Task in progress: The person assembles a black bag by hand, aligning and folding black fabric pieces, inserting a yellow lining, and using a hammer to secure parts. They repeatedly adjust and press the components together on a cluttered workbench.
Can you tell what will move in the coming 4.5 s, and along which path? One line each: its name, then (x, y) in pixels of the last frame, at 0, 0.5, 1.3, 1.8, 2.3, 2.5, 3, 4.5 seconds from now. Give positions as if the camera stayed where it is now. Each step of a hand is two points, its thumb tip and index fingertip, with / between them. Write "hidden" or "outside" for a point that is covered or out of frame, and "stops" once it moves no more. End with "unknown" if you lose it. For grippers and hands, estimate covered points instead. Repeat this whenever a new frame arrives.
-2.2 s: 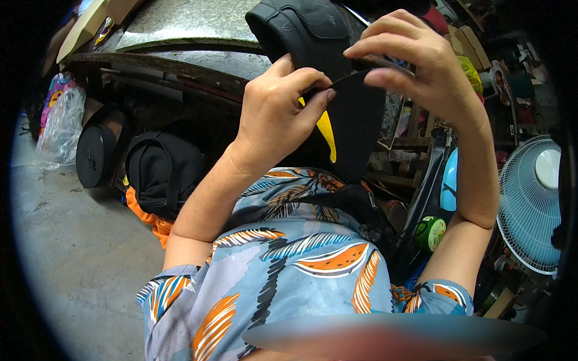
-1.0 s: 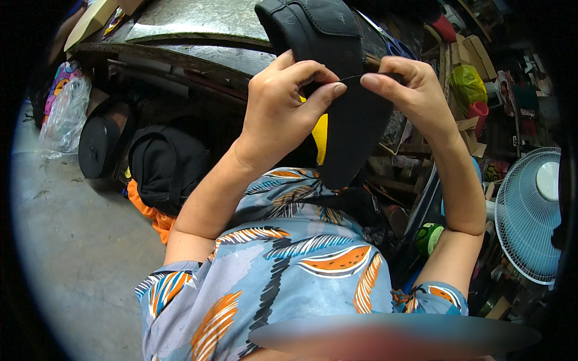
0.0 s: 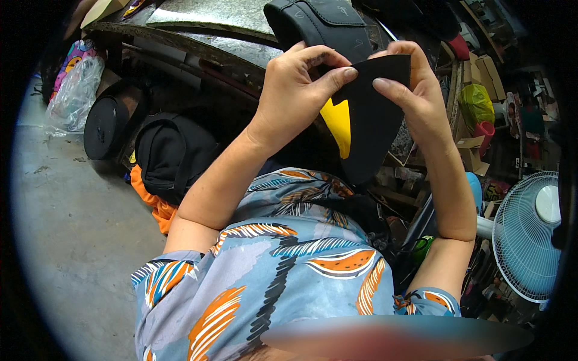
left hand: (352, 79)/(347, 69) (349, 77)/(344, 69) (337, 58)/(344, 40) (336, 59)/(343, 41) (352, 89)/(348, 48) (347, 90)/(342, 51) (346, 98)/(344, 61) (352, 103)/(347, 62)
right hand: (376, 78)/(367, 51) (370, 86)/(364, 62) (374, 83)/(364, 78) (372, 83)/(363, 80) (367, 84)/(361, 77) (369, 83)/(372, 86) (373, 76)/(374, 91) (369, 74)/(361, 72)

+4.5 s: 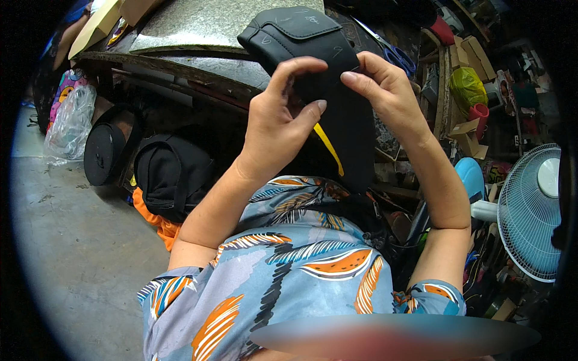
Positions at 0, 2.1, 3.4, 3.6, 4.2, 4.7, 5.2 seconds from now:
black shoe upper with yellow lining: (332, 81) (302, 104) (311, 132) (304, 116) (302, 103) (300, 88) (292, 82)
left hand: (329, 106)/(319, 66) (294, 123)/(289, 72) (293, 139)/(299, 107) (255, 129)/(256, 80) (211, 92)/(214, 83) (189, 83)/(188, 71) (190, 72)/(172, 60)
right hand: (343, 74)/(336, 73) (348, 118)/(356, 67) (363, 114)/(367, 98) (388, 106)/(390, 91) (408, 100)/(409, 92) (403, 110)/(412, 94) (390, 100)/(397, 92)

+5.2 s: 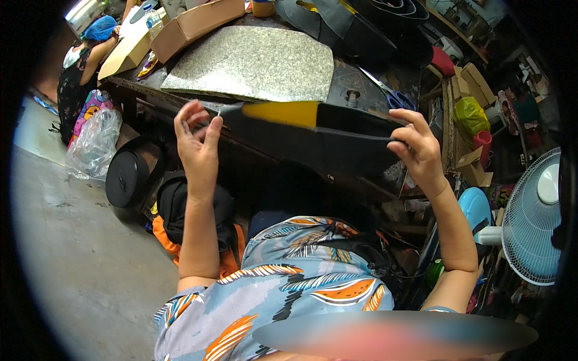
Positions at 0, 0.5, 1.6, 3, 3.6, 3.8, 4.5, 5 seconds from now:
black shoe upper with yellow lining: (307, 134) (291, 104) (293, 74) (290, 75) (284, 79) (286, 78) (289, 76) (269, 47)
claw hammer: (359, 106) (359, 106) (359, 106) (367, 113) (307, 57) (319, 63) (339, 52) (385, 69)
left hand: (220, 119)/(204, 105) (292, 114)/(277, 90) (293, 105)/(294, 92) (270, 48)/(263, 53) (264, 47)/(255, 61) (267, 50)/(257, 63) (270, 53)/(259, 65) (250, 51)/(253, 42)
right hand: (390, 145)/(396, 136) (349, 155)/(349, 144) (322, 107)/(315, 97) (386, 120)/(386, 107) (333, 65)/(327, 51) (343, 69)/(340, 52) (353, 83)/(347, 63) (400, 78)/(394, 62)

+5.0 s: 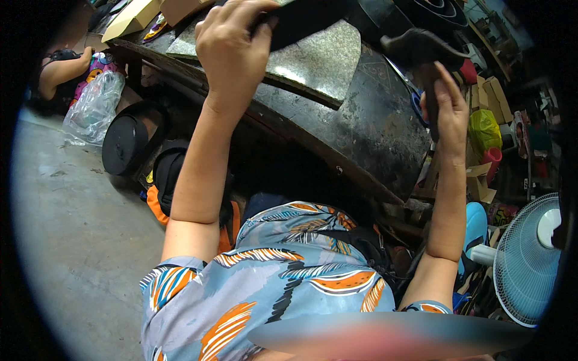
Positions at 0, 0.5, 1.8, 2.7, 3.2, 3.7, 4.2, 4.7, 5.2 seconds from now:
black shoe upper with yellow lining: (298, 20) (317, 52) (324, 49) (242, 7) stops
black shoe upper with yellow lining: (384, 20) (384, 20) (384, 20) (384, 20) outside (327, 2) (310, 52) (300, 62) (294, 63)
claw hammer: (426, 72) (365, 76) (372, 84) (374, 108) (373, 109) (375, 107) (419, 33) (337, 52) (313, 43)
left hand: (273, 21)/(278, 12) (297, 76)/(300, 79) (298, 76)/(300, 77) (393, 39)/(415, 25) (408, 38)/(403, 24) (306, 38)/(311, 24) (288, 113)/(296, 96) (268, 116)/(270, 100) (256, 116)/(257, 96)
right hand: (433, 81)/(429, 63) (380, 84)/(379, 62) (383, 99)/(381, 80) (385, 123)/(384, 98) (385, 122)/(385, 98) (388, 120)/(387, 97) (403, 58)/(406, 35) (353, 55)/(352, 38) (326, 52)/(327, 39)

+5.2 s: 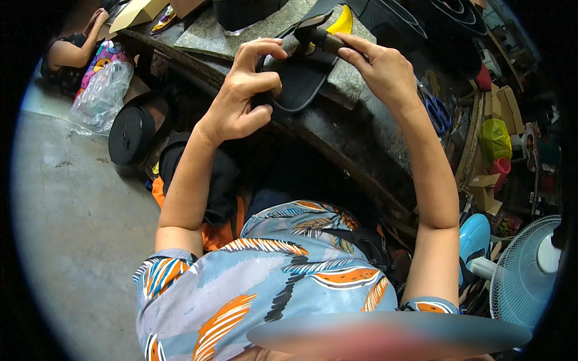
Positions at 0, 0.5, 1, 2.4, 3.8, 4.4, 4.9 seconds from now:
black shoe upper with yellow lining: (305, 63) (300, 59) (303, 66) (307, 57) (304, 30) (315, 40) (313, 42)
claw hammer: (327, 42) (367, 45) (448, 65) (397, 50) (391, 121) stops
blue-handled scissors: (432, 106) (432, 106) (432, 106) hidden (435, 103) (399, 92) (378, 90)
left hand: (264, 118)/(265, 96) (297, 100)/(284, 63) (280, 65)/(270, 38) (314, 97)/(316, 95) (301, 63)/(296, 51) (312, 81)/(314, 83) (313, 84)/(314, 85)
right hand: (340, 52)/(342, 38) (378, 61)/(373, 48) (457, 85)/(452, 64) (390, 79)/(389, 57) (439, 114)/(443, 108) (397, 115)/(418, 95) (388, 103)/(398, 90)

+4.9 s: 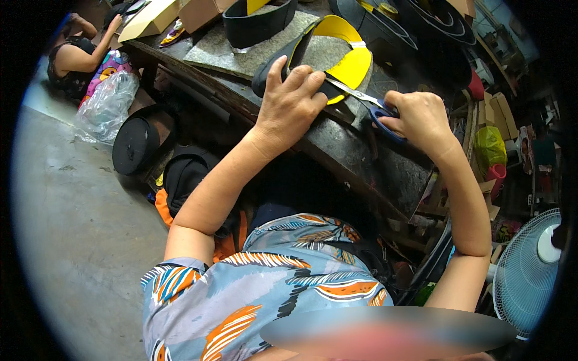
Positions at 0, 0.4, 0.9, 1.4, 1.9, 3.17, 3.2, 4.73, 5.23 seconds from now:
black shoe upper with yellow lining: (316, 61) (308, 51) (258, 28) (271, 24) (272, 25) (264, 29) stops
black shoe upper with yellow lining: (384, 27) (384, 27) (384, 27) (384, 27) (384, 27) (387, 25) (390, 24) (343, 82) (341, 74)
claw hammer: (381, 135) (381, 135) (381, 135) (381, 135) (381, 135) (381, 135) (381, 135) (379, 79) (401, 57)
blue-handled scissors: (375, 104) (397, 106) (424, 115) (422, 107) stops
left hand: (315, 101)/(316, 101) (306, 77)/(303, 69) (202, 14)/(196, 20) (255, 25)/(225, 13) (265, 26)/(230, 16) (410, 69)/(416, 40) (410, 66)/(412, 40) (309, 99)/(317, 54) (310, 100)/(318, 55)
right hand: (384, 117)/(394, 104) (398, 108)/(403, 100) (424, 123)/(431, 121) (426, 112)/(431, 106) (410, 119)/(415, 120) (407, 118)/(413, 120) (407, 118)/(413, 120) (394, 86)/(394, 73) (409, 76)/(408, 59)

